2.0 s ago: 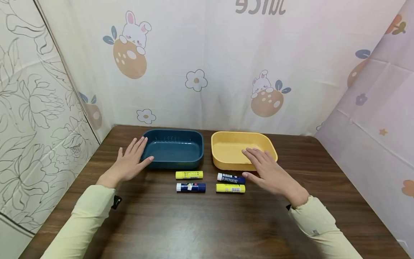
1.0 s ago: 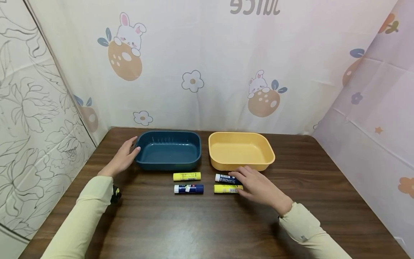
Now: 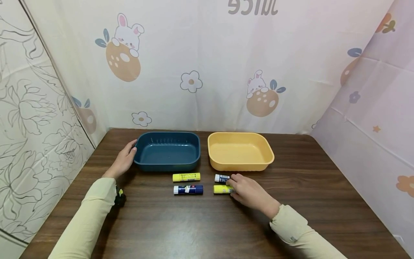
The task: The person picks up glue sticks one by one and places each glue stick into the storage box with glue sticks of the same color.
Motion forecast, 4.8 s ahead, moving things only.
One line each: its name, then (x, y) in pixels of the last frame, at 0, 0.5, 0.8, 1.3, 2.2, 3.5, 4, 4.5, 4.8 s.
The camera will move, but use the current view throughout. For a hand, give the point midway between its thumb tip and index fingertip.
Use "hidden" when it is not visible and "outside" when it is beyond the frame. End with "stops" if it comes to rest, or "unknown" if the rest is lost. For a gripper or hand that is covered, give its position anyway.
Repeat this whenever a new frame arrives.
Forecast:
yellow glue stick: (227, 189) (227, 189) (227, 189) (227, 187) (236, 165) (243, 148) stops
right hand: (236, 190) (235, 190) (235, 190) (235, 187) (246, 165) (252, 149) stops

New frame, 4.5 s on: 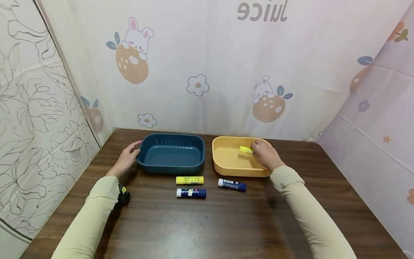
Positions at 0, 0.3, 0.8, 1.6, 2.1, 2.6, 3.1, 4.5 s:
right hand: (260, 151) (259, 152) (258, 154) (260, 154) (259, 155) (250, 167) (243, 181) (241, 187)

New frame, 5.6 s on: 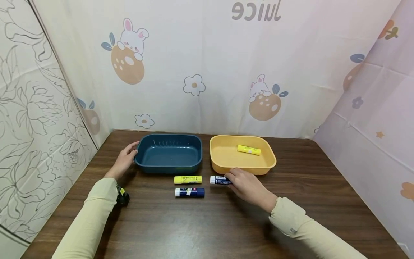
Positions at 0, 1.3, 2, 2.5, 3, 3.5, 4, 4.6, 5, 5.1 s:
dark blue glue stick with white end: (224, 181) (201, 165) (193, 159) (186, 155) (182, 148) (180, 149) (181, 150) (182, 153) stops
right hand: (233, 182) (210, 166) (202, 160) (195, 155) (190, 149) (189, 149) (190, 150) (191, 154) (191, 149) (192, 146)

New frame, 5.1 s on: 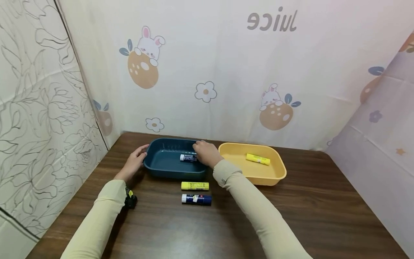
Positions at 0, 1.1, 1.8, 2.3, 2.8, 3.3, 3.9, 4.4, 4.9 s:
dark blue glue stick with white end: (197, 199) (197, 199) (197, 199) (197, 200) (196, 200) (196, 196) (194, 186) (191, 176) (190, 171)
right hand: (201, 151) (206, 177) (204, 200) (205, 202) (205, 202) (205, 198) (203, 188) (200, 178) (200, 173)

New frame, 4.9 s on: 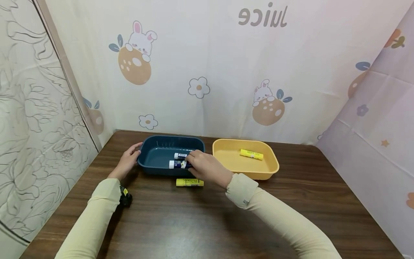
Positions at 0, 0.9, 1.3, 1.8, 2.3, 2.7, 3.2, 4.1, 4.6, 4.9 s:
dark blue glue stick with white end: (183, 165) (180, 153) (182, 155) (184, 156) (184, 159) stops
right hand: (193, 167) (189, 155) (191, 156) (193, 157) (193, 159) (193, 159) (193, 159) (194, 156) (203, 170) (204, 180)

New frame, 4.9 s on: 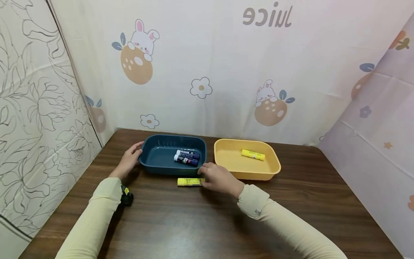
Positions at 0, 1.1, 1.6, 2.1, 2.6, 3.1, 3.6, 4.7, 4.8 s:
yellow glue stick: (191, 182) (191, 182) (191, 181) (192, 178) (200, 168) (216, 159) (229, 152) (236, 154) (237, 155)
right hand: (205, 180) (201, 184) (201, 184) (202, 181) (211, 171) (227, 162) (240, 156) (246, 158) (246, 159)

